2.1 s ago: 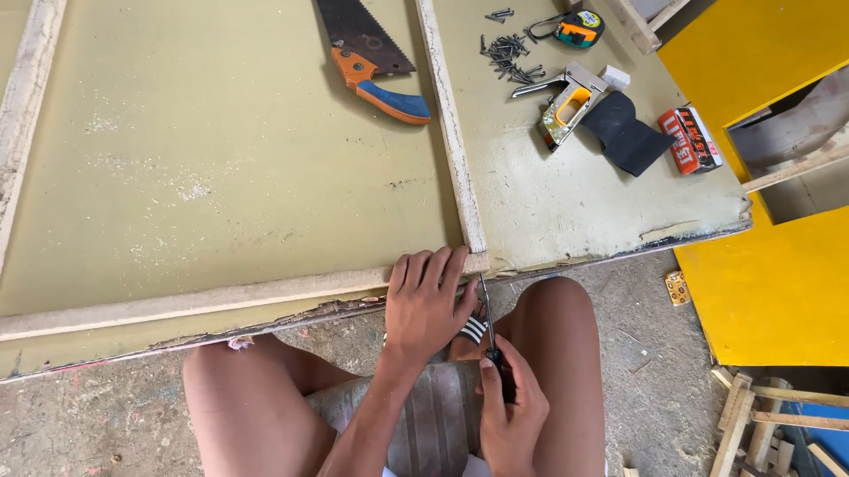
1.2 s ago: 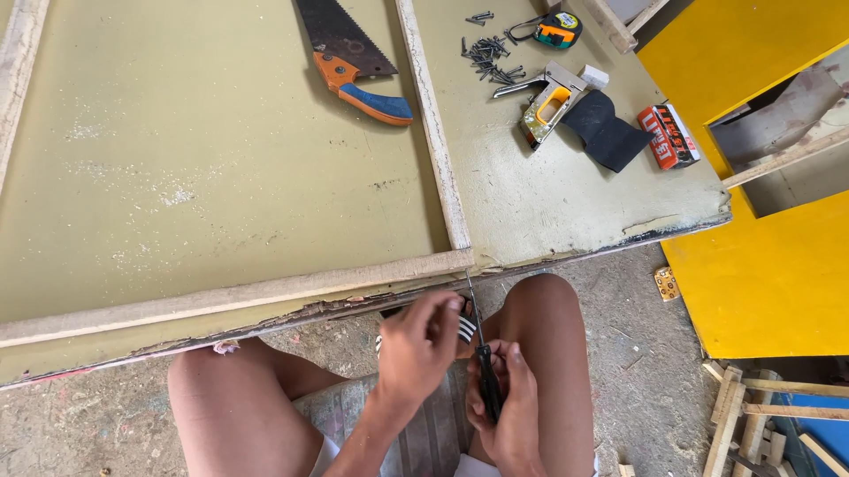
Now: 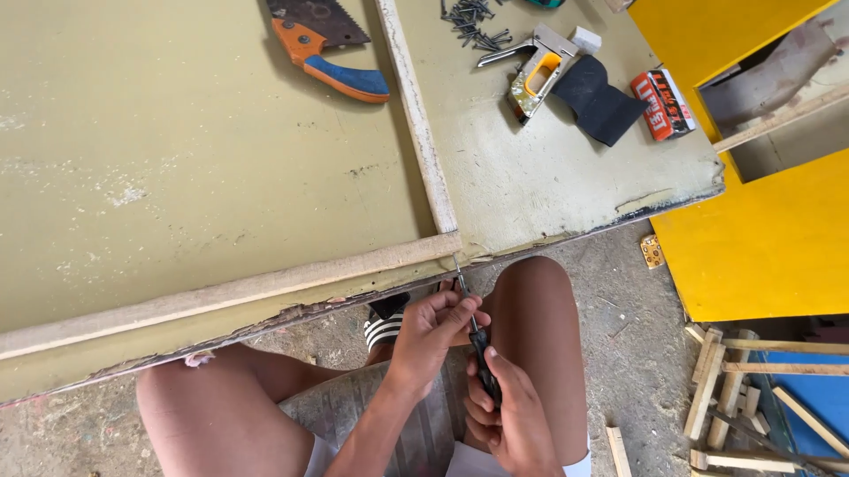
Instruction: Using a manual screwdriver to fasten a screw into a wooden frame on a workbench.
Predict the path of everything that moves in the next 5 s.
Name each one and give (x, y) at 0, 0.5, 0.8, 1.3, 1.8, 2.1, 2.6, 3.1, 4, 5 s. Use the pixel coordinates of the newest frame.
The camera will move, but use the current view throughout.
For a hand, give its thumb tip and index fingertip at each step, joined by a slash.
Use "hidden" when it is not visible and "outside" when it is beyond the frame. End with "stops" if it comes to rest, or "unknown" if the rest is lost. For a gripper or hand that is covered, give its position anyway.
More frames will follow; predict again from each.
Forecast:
black-handled screwdriver: (478, 337) (480, 333) (471, 337) (475, 334) (473, 337) (487, 332) (474, 334) (469, 334) (472, 333) (449, 343)
left hand: (474, 303)/(480, 310) (462, 288)/(466, 293) (442, 218)/(438, 207) (434, 217)/(436, 217) (439, 222)/(442, 216) (435, 226)/(441, 217) (431, 228)/(440, 220) (431, 227)/(440, 213) (431, 226)/(436, 218) (447, 267)/(457, 231)
right hand: (484, 347)/(475, 371) (476, 364)/(481, 350) (467, 363)/(475, 369) (469, 354)/(480, 380) (490, 348)/(472, 363) (484, 357)/(495, 347) (480, 341)/(476, 376) (472, 346)/(460, 364) (482, 326)/(487, 366) (440, 346)/(434, 350)

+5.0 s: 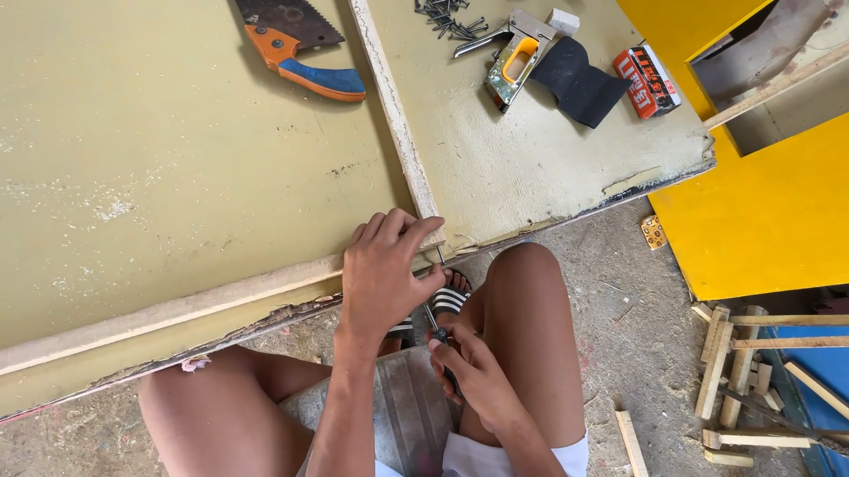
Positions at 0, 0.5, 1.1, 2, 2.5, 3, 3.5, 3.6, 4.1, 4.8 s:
black-handled screwdriver: (440, 337) (436, 338) (433, 340) (457, 338) (452, 331) (461, 338) stops
left hand: (432, 261)/(439, 225) (445, 268)/(419, 251) (440, 265)/(419, 254) (430, 252)/(442, 244) (432, 259)/(446, 256) (433, 270)/(444, 269) (394, 342)/(386, 364) (382, 323)/(381, 345) (373, 308)/(376, 305) (364, 310)/(371, 306)
right hand: (432, 341)/(426, 344) (429, 344)/(423, 348) (423, 346)/(421, 353) (452, 324)/(445, 358) (448, 321)/(437, 348) (463, 353)/(459, 332) (456, 345)/(456, 330) stops

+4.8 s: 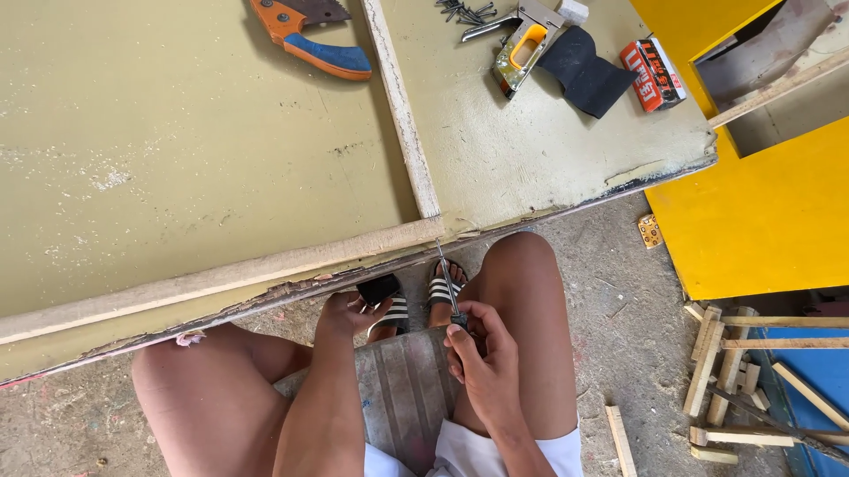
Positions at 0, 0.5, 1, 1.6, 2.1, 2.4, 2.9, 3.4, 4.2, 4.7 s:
left hand: (359, 297)/(366, 293) (360, 299)/(377, 306) (357, 284)/(372, 272) (357, 290)/(371, 276) (353, 288)/(373, 279) (396, 319)/(355, 296) (386, 292)/(353, 305) (360, 305)/(366, 291) (421, 144)/(397, 143) (417, 148)/(394, 144)
right hand: (453, 326)/(452, 313) (452, 326)/(451, 314) (451, 325)/(449, 316) (452, 325)/(450, 317) (452, 326)/(450, 319) (452, 327)/(458, 325) (452, 326)/(459, 334) (454, 324)/(449, 329) (454, 331)/(460, 346) (463, 317)/(453, 348)

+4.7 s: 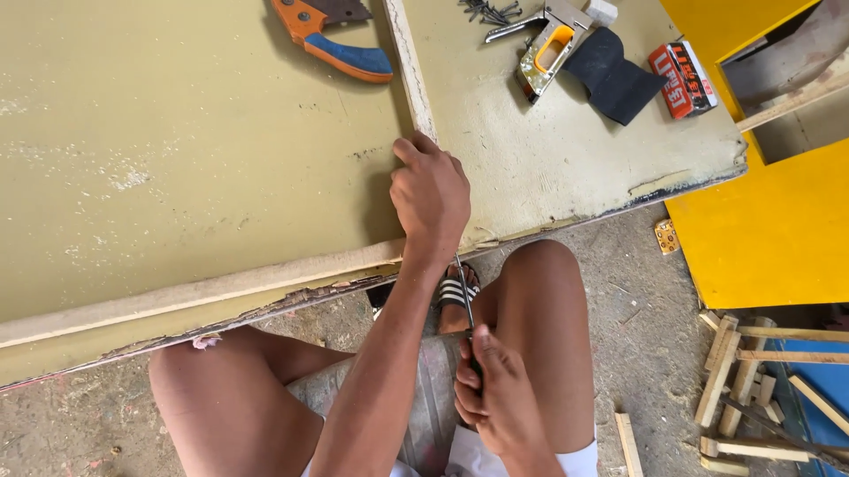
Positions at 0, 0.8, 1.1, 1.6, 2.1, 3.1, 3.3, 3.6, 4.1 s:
black-handled screwdriver: (472, 334) (481, 327) (478, 328) (476, 328) (470, 333) (476, 336) (486, 339) (497, 367) (480, 369)
wooden frame: (428, 156) (428, 151) (430, 150) (428, 148) (428, 157) (429, 149) (430, 152) (437, 175) (443, 190)
dark metal screw: (456, 256) (456, 251) (456, 256) (456, 254) (455, 255) (452, 254) (455, 262) (459, 274) (461, 284)
left hand: (440, 151)/(416, 146) (440, 150)/(417, 143) (439, 155)/(413, 143) (439, 153)/(413, 145) (442, 150)/(412, 147) (455, 170)/(424, 175) (462, 198)/(429, 210) (455, 207)/(433, 230) (462, 218)/(425, 250)
right hand: (483, 325)/(472, 356) (477, 334)/(486, 354) (469, 328)/(474, 358) (486, 312)/(472, 346) (465, 338)/(464, 336) (464, 344)/(462, 354) (477, 351)/(463, 352) (490, 380)/(473, 378) (475, 379)/(462, 384)

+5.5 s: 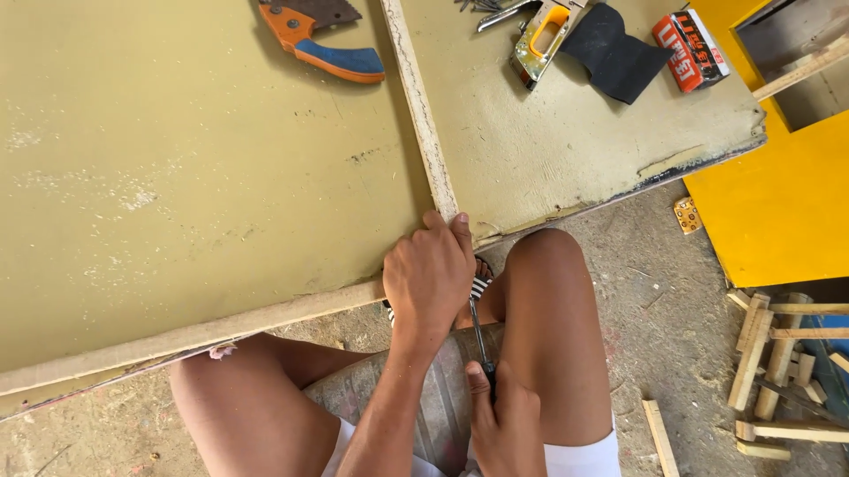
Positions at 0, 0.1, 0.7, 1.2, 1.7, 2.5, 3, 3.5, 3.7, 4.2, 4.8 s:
black-handled screwdriver: (488, 370) (489, 367) (485, 365) (488, 363) (489, 360) (492, 321) (498, 322) (494, 319) stops
wooden frame: (443, 189) (442, 188) (444, 191) (440, 188) (441, 186) (441, 158) stops
left hand: (463, 217)/(440, 244) (463, 218)/(441, 245) (459, 217)/(440, 243) (458, 215)/(440, 242) (460, 210)/(440, 239) (460, 178)/(439, 203) stops
right hand: (475, 366)/(499, 402) (475, 363)/(498, 400) (499, 355)/(485, 386) (481, 370)/(492, 389) (500, 344)/(503, 387) (491, 322)/(499, 358) (505, 313)/(495, 338) (485, 328)/(499, 349) (489, 316)/(494, 355) (493, 313)/(484, 342) (491, 317)/(498, 358)

